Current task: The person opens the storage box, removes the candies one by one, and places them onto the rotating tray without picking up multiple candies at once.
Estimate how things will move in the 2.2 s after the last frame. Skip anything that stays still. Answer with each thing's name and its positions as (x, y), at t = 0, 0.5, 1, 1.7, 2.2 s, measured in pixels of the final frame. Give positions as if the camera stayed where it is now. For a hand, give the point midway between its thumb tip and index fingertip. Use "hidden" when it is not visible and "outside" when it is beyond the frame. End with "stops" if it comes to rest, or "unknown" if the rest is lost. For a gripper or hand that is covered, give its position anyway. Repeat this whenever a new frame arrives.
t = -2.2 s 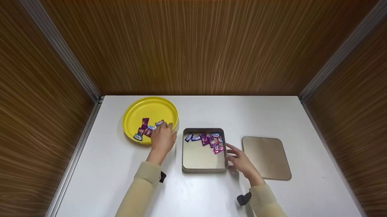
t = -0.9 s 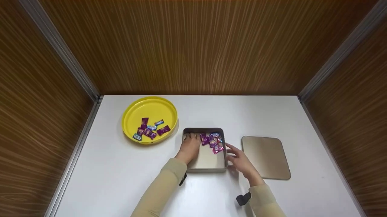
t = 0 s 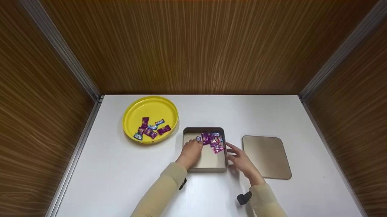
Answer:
left hand: (201, 144) (200, 150) (200, 151) (195, 137) unknown

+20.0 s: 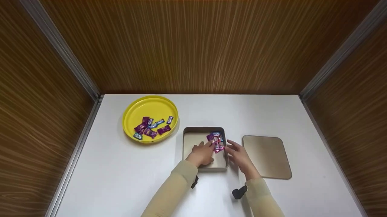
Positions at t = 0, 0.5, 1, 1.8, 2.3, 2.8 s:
purple wrapped candy: (212, 140) (200, 143) (204, 147) (202, 143) (187, 130) hidden
left hand: (217, 150) (210, 152) (205, 148) (204, 144) (188, 132) unknown

